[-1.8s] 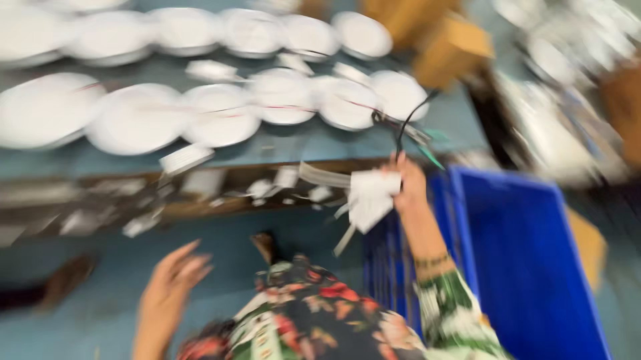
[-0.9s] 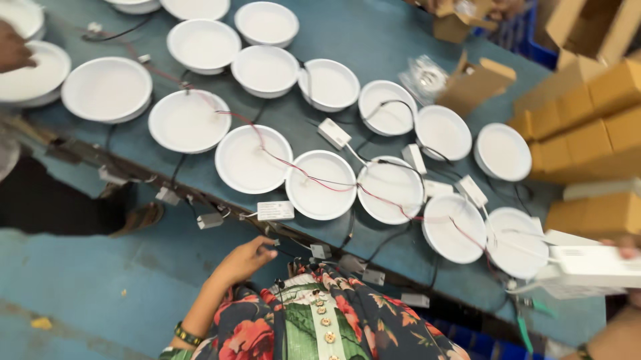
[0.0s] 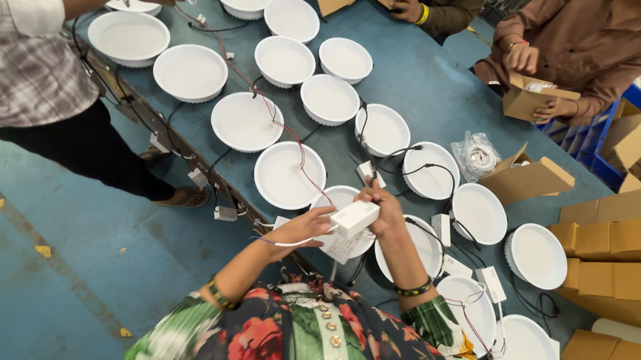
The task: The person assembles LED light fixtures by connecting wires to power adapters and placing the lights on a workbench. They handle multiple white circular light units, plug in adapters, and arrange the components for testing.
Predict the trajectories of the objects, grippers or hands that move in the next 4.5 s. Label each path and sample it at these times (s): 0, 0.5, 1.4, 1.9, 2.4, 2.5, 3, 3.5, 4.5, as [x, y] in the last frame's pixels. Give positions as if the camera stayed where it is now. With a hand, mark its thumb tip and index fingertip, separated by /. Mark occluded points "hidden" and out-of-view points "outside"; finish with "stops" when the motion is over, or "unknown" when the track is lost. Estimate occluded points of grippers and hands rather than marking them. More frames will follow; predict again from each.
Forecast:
bunch of white adapters with black cables: [353, 225] [440, 264] [356, 237] [363, 248] [356, 229] [354, 225] [365, 221] [358, 218] [348, 247]
left hand: [327, 227]/[334, 211] [250, 226]/[255, 218] [233, 168]/[253, 161] [309, 244]/[327, 183] [343, 232]/[355, 231] [342, 221]/[350, 230] [333, 228]/[330, 216] [308, 217]/[307, 201] [368, 198]/[369, 194]
right hand: [376, 179]/[369, 180] [483, 229]/[478, 227] [390, 190]/[379, 191] [404, 201]/[389, 203] [400, 187]/[389, 185] [391, 186]/[382, 184] [409, 178]/[401, 178] [420, 185]/[411, 184] [388, 205]/[381, 205]

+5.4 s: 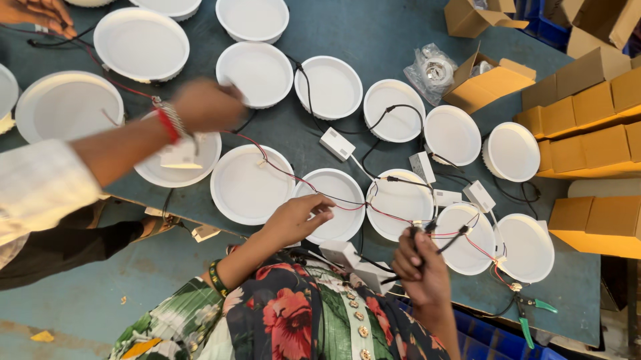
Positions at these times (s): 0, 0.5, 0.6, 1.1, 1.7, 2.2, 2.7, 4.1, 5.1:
bunch of white adapters with black cables: [361, 265] [343, 256] [337, 253] [324, 244] [310, 245] [311, 247] [312, 248] [312, 249] [320, 246]
round white LED light: [254, 74] [254, 74] [254, 74] [259, 84] [261, 112] stops
left hand: [330, 217]/[331, 207] [254, 117]/[249, 118] [244, 122]/[244, 118] [300, 134]/[299, 138] [306, 167]/[305, 170] [310, 169]/[307, 171] [310, 170]/[308, 170] [300, 168]/[300, 168] [290, 145]/[293, 145]
right hand: [423, 235]/[406, 235] [372, 217]/[358, 221] [361, 211]/[348, 215] [329, 185]/[323, 187] [321, 174]/[313, 189] [325, 176]/[316, 191] [324, 177]/[317, 193] [335, 180]/[319, 190] [300, 211]/[313, 199]

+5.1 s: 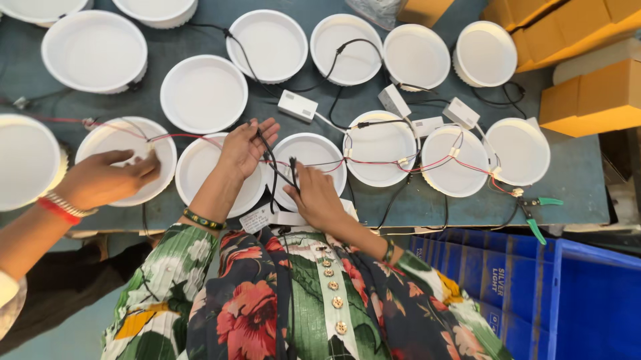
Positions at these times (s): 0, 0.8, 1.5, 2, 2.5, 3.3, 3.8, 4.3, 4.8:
bunch of white adapters with black cables: [316, 215] [349, 208] [438, 216] [382, 236] [377, 231] [314, 179] [296, 164] [299, 167] [294, 163]
single white adapter with cable: hidden [320, 195] [277, 177] [242, 159] [228, 135] [246, 88] [286, 123] hidden hidden
round white LED light: [204, 94] [201, 93] [141, 64] stops
left hand: [254, 123]/[257, 122] [249, 105]/[259, 106] [240, 158]/[248, 154] [270, 180]/[256, 143] [211, 133]/[219, 119] [248, 84]/[235, 69] [282, 126]/[271, 110] [272, 123]/[271, 118] [255, 154]/[258, 156]
right hand: [284, 187]/[295, 171] [357, 146]/[342, 156] [577, 200]/[534, 203] [429, 216]/[403, 217] [406, 197]/[384, 203] [305, 136]/[309, 117] [304, 109]/[300, 107] [288, 130]/[290, 130] [273, 113]/[278, 115]

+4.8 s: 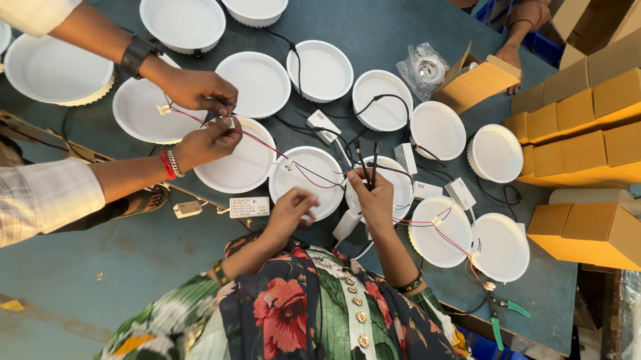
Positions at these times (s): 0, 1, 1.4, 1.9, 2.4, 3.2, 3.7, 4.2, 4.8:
bunch of white adapters with black cables: [348, 222] [340, 219] [337, 214] [335, 220] [335, 218] [336, 218] [337, 220] [359, 229] [420, 287]
red and black test wire with connectors: [292, 164] [302, 176] [298, 171] [295, 172] [297, 171] [295, 175] [295, 176] [291, 173] [287, 180]
left hand: [312, 198]/[312, 199] [290, 167]/[296, 164] [293, 171]/[297, 165] [294, 175]/[283, 164] [296, 175]/[297, 165] [297, 176]/[299, 170] [297, 177]/[298, 173] [291, 169]/[292, 180] [281, 182]/[281, 189]
right hand: [349, 173]/[350, 176] [322, 167]/[324, 167] [306, 161]/[315, 164] [302, 169]/[312, 167] [304, 162]/[312, 160] [305, 172]/[311, 168] [303, 177]/[310, 172] [387, 181]/[372, 188] [505, 284]/[480, 278]

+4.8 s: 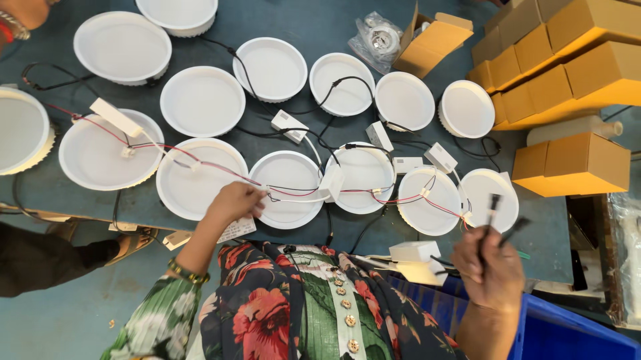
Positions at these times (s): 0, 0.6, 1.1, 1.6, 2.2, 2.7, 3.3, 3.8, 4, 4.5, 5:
bunch of white adapters with black cables: [419, 262] [392, 261] [398, 259] [383, 261] [376, 259] [368, 254] [342, 278] [315, 354] outside outside outside
round white LED light: [202, 101] [204, 99] [216, 102] [209, 106] [209, 106] [209, 106] [209, 106] [209, 106] [209, 106] hidden hidden
round white LED light: [122, 47] [122, 47] [122, 47] [106, 40] [98, 42] [117, 53] [117, 53] [117, 53] hidden hidden hidden
left hand: [261, 190]/[263, 196] [231, 131]/[219, 110] [259, 124]/[256, 112] [167, 79]/[163, 73] [151, 72]/[136, 71] [309, 146]/[313, 135] [343, 250]/[341, 256] [336, 332]/[342, 331] outside outside outside
right hand: [498, 240]/[473, 240] [436, 238]/[414, 241] [432, 232]/[413, 233] [422, 235]/[402, 237] [417, 233]/[397, 235] [401, 230]/[383, 233] [351, 258]/[337, 270] [337, 344]/[317, 346] outside outside outside

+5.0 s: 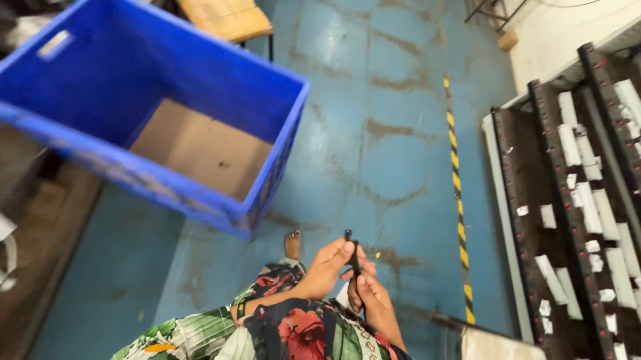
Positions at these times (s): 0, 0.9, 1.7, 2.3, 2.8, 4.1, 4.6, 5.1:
bunch of white adapters with black cables: [347, 288] [402, 58] outside outside outside outside outside outside
open cardboard box: hidden hidden outside outside outside outside outside [195, 15]
left hand: [349, 244]/[361, 257] [398, 25]/[407, 32] outside outside outside outside outside outside
right hand: [363, 278]/[350, 288] [407, 61]/[397, 59] outside outside outside outside [185, 0]/outside outside

